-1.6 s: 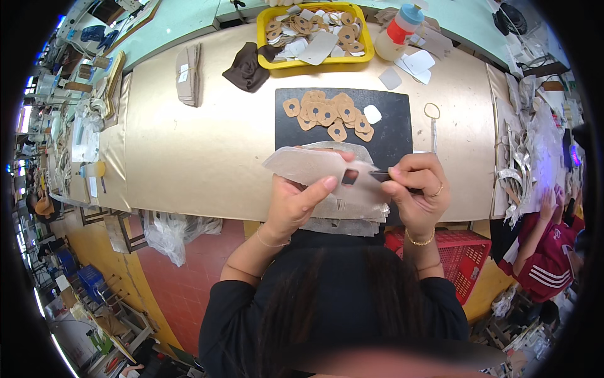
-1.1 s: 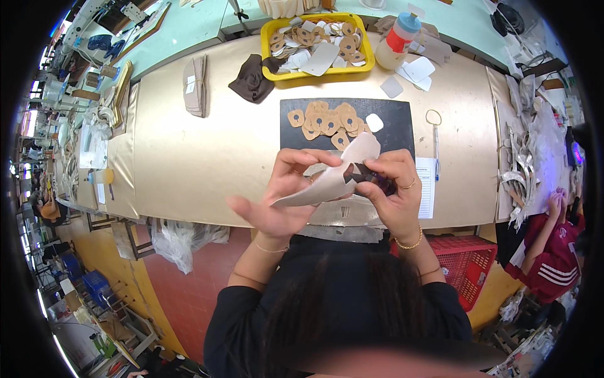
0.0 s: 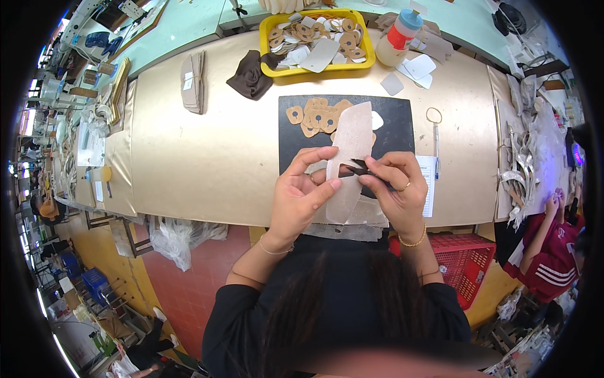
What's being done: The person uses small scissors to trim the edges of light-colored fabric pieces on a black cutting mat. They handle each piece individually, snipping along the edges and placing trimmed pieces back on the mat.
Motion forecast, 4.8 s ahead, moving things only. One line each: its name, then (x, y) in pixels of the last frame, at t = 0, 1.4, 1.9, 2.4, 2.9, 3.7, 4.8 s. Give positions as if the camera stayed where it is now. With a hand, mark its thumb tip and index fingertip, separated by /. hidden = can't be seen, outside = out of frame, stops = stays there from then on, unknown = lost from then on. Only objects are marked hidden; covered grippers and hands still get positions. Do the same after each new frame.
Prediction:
small black scissors: (363, 169) (362, 176) (362, 176) (362, 178) (417, 170) (415, 167) (359, 182)
beige and silver fabric piece with cutout: (348, 163) (352, 169) (353, 168) (353, 169) (333, 178) (357, 218) (357, 218)
beige and silver fabric piece with cutout: (322, 158) (322, 158) (322, 158) (322, 158) (322, 158) (340, 160) (349, 160)
left hand: (336, 183)/(333, 150) (340, 190)/(341, 158) (341, 191)/(342, 159) (340, 191)/(341, 160) (300, 167)/(304, 156) (335, 176)/(329, 160) (330, 157)/(331, 156)
right hand: (361, 176)/(368, 161) (364, 184)/(370, 170) (365, 184)/(370, 171) (364, 188)/(369, 175) (404, 173)/(415, 160) (400, 172)/(414, 155) (358, 192)/(361, 175)

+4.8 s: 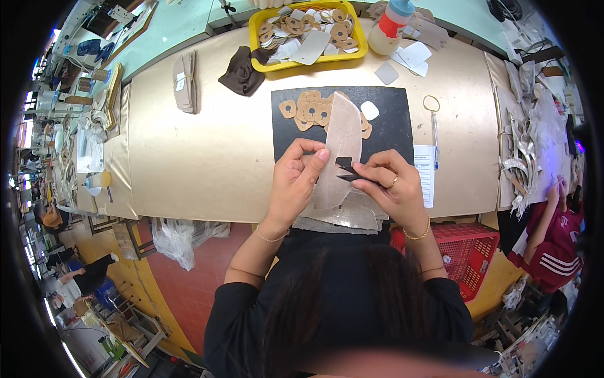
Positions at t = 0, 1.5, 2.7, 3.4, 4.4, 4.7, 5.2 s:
small black scissors: (355, 175) (356, 179) (356, 171) (354, 173) (357, 155) stops
beige and silver fabric piece with cutout: (340, 153) (342, 164) (338, 165) (343, 166) (323, 155) stops
left hand: (324, 151)/(325, 149) (327, 162)/(328, 162) (321, 159)/(316, 156) (329, 162)/(325, 164) (319, 158)/(320, 130) (319, 161)/(323, 133) (323, 162)/(325, 136)
right hand: (354, 185)/(357, 168) (358, 186)/(360, 173) (359, 179)/(362, 168) (357, 182)/(362, 170) (350, 165)/(360, 149) (354, 164)/(363, 153) (358, 166)/(366, 157)

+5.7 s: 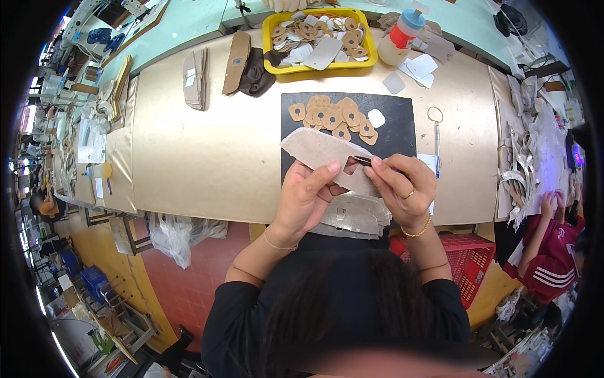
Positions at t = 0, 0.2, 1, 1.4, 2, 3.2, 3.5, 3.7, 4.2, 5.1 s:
small black scissors: (367, 162) (367, 160) (373, 162) (363, 171) (377, 166) (419, 169) (433, 152) (444, 155) (434, 158) (415, 162)
beige and silver fabric piece with cutout: (338, 161) (337, 160) (336, 162) (335, 153) (331, 159) (349, 211) (351, 209) (352, 208) (328, 176) (330, 176)
stack of silver fabric pieces: (349, 219) (349, 219) (349, 219) (349, 219) (349, 219) (353, 220) (354, 218) (354, 217) (327, 188) (331, 187)
left hand: (333, 164)/(337, 140) (334, 164)/(338, 140) (337, 166)/(344, 145) (328, 157)/(330, 138) (330, 162)/(328, 144) (332, 231)/(358, 192) (330, 228)/(354, 190) (330, 232)/(355, 191) (316, 168)/(315, 131) (245, 58)/(234, 62)
right hand: (368, 169)/(376, 159) (368, 168)/(375, 158) (372, 168)/(381, 160) (354, 183)/(365, 164) (370, 172)/(378, 164) (406, 169)/(416, 159) (428, 158)/(438, 143) (440, 160)/(449, 147) (399, 155)/(411, 139) (432, 124)/(436, 116)

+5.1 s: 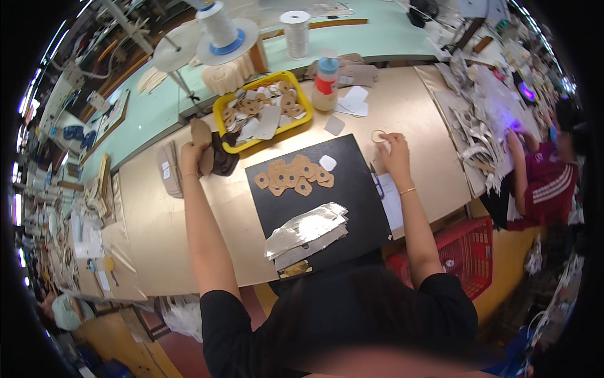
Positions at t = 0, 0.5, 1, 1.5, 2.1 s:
bundle of long brown cardboard pieces: (202, 146) (197, 205) (279, 230) (226, 321) outside
yellow rubber band: (378, 136) (389, 114) (315, 166) (235, 343) outside
left hand: (207, 142)/(199, 148) (193, 198)/(194, 194) (292, 239)/(274, 223) (244, 308)/(235, 293) outside
right hand: (381, 145)/(382, 136) (390, 107)/(390, 109) (324, 176)/(307, 160) (228, 311)/(206, 275) outside

